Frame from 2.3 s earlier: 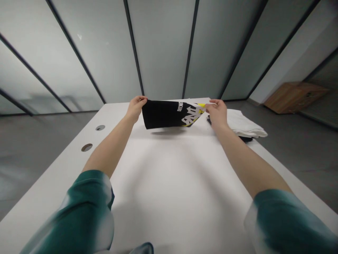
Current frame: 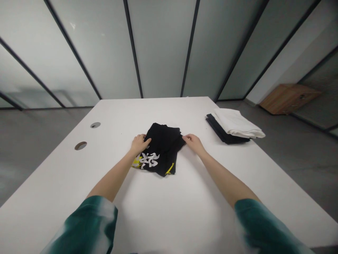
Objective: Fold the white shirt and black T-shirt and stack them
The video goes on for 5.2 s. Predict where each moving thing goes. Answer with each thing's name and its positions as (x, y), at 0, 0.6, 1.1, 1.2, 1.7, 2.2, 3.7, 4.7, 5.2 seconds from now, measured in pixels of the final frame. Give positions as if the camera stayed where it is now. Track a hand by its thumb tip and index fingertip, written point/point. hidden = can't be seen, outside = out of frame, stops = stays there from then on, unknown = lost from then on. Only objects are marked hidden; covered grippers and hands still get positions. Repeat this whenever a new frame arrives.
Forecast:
black T-shirt with white and yellow print: (161, 147) (161, 144) (162, 144) (161, 144) (161, 144) (161, 145) (166, 142) stops
left hand: (150, 138)/(147, 136) (171, 172)/(171, 160) (170, 164)/(172, 164) (171, 167)/(173, 168) (174, 176)/(177, 175) (174, 174)/(177, 173) (152, 144)/(154, 141) (150, 160)/(153, 158) (149, 156)/(151, 156)
right hand: (182, 137)/(183, 141) (179, 128)/(180, 127) (177, 158)/(174, 159) (176, 159)/(173, 160) (179, 149)/(177, 149) (179, 129)/(177, 129) (179, 132)/(176, 129) (173, 168)/(172, 155) (182, 157)/(174, 154)

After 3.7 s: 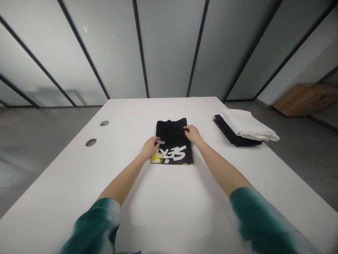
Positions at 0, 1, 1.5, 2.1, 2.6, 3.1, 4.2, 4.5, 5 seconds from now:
black T-shirt with white and yellow print: (172, 142) (172, 141) (172, 140) (176, 144) (173, 147) stops
left hand: (158, 144)/(160, 140) (156, 160)/(158, 157) (155, 155)/(157, 156) (159, 132)/(158, 136) (167, 153)/(167, 143) (167, 154)/(167, 143) (152, 141)/(153, 138) stops
right hand: (185, 132)/(182, 129) (179, 168)/(178, 155) (188, 158)/(180, 154) (185, 136)/(184, 133) (176, 151)/(176, 142) (177, 151)/(177, 143) (193, 141)/(192, 142) (185, 145)/(190, 145) (184, 148)/(187, 145)

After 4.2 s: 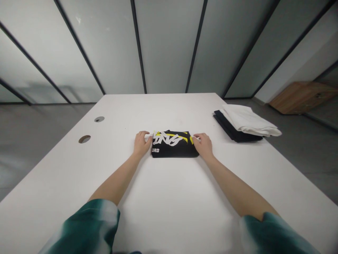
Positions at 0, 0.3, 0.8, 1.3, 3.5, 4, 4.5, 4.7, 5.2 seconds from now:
black T-shirt with white and yellow print: (173, 144) (173, 144) (172, 146) (183, 148) (250, 118) stops
left hand: (150, 137)/(150, 135) (150, 137)/(151, 136) (150, 137)/(151, 136) (150, 138)/(151, 137) (150, 137)/(151, 136) (151, 138)/(151, 133) (158, 144)/(152, 134) unknown
right hand: (193, 137)/(192, 138) (184, 141)/(190, 141) (183, 145)/(187, 142) (194, 145)/(193, 137) (219, 126)/(219, 124) (196, 136)/(193, 131) (184, 144)/(187, 134) unknown

